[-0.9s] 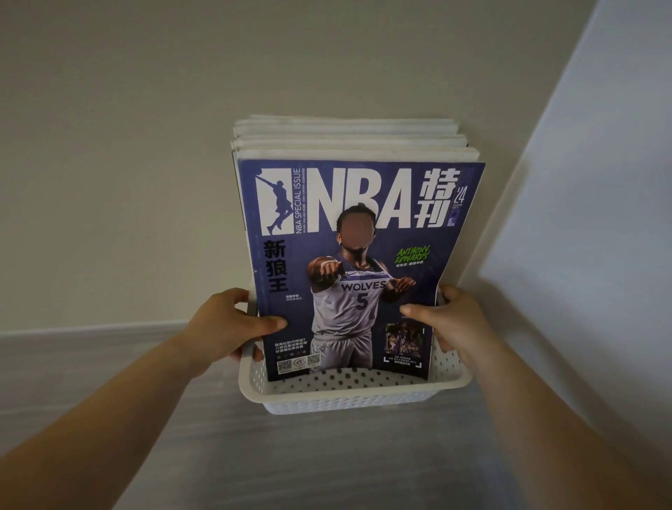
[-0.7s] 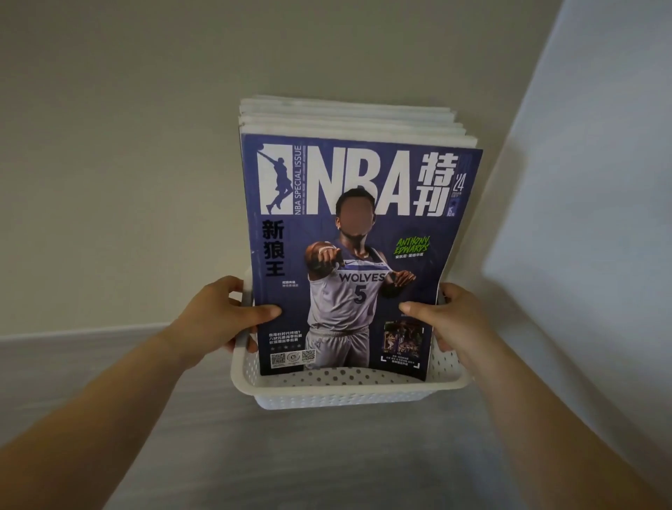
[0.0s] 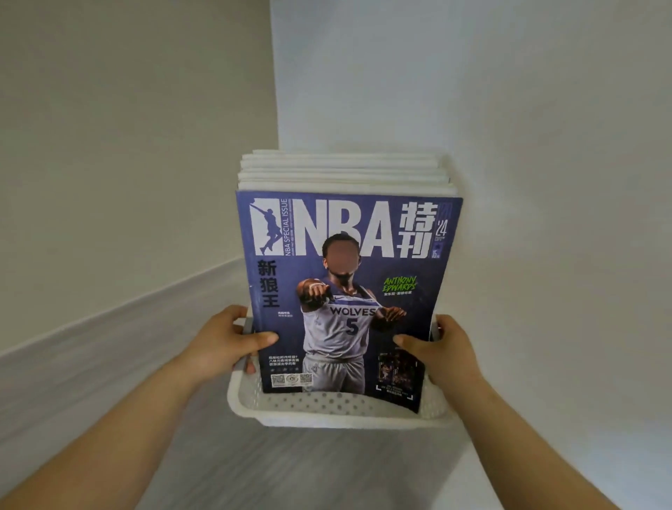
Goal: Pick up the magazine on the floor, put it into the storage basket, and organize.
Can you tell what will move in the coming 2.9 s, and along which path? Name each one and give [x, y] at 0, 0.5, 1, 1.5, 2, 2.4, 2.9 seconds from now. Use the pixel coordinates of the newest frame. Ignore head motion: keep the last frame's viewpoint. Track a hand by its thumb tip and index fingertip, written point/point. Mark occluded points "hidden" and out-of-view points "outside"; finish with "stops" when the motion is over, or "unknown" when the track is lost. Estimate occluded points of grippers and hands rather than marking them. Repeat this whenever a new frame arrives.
white plastic storage basket: [338, 410] [390, 457] [395, 420] [390, 409] [399, 406] [398, 406] [394, 400]
stack of NBA magazines: [343, 292] [421, 341] [434, 321] [435, 318] [450, 317] stops
left hand: [274, 337]/[262, 325] [342, 373]/[337, 346] [362, 335]/[365, 315] [352, 322]/[339, 311] [345, 314]/[352, 318] [342, 315]/[349, 320] [321, 314]/[324, 325]
right hand: [391, 331]/[415, 323] [461, 395]/[484, 393] [471, 384]/[498, 378] [477, 387]/[493, 370] [490, 401]/[495, 374] [495, 398]/[495, 374] [505, 389]/[506, 377]

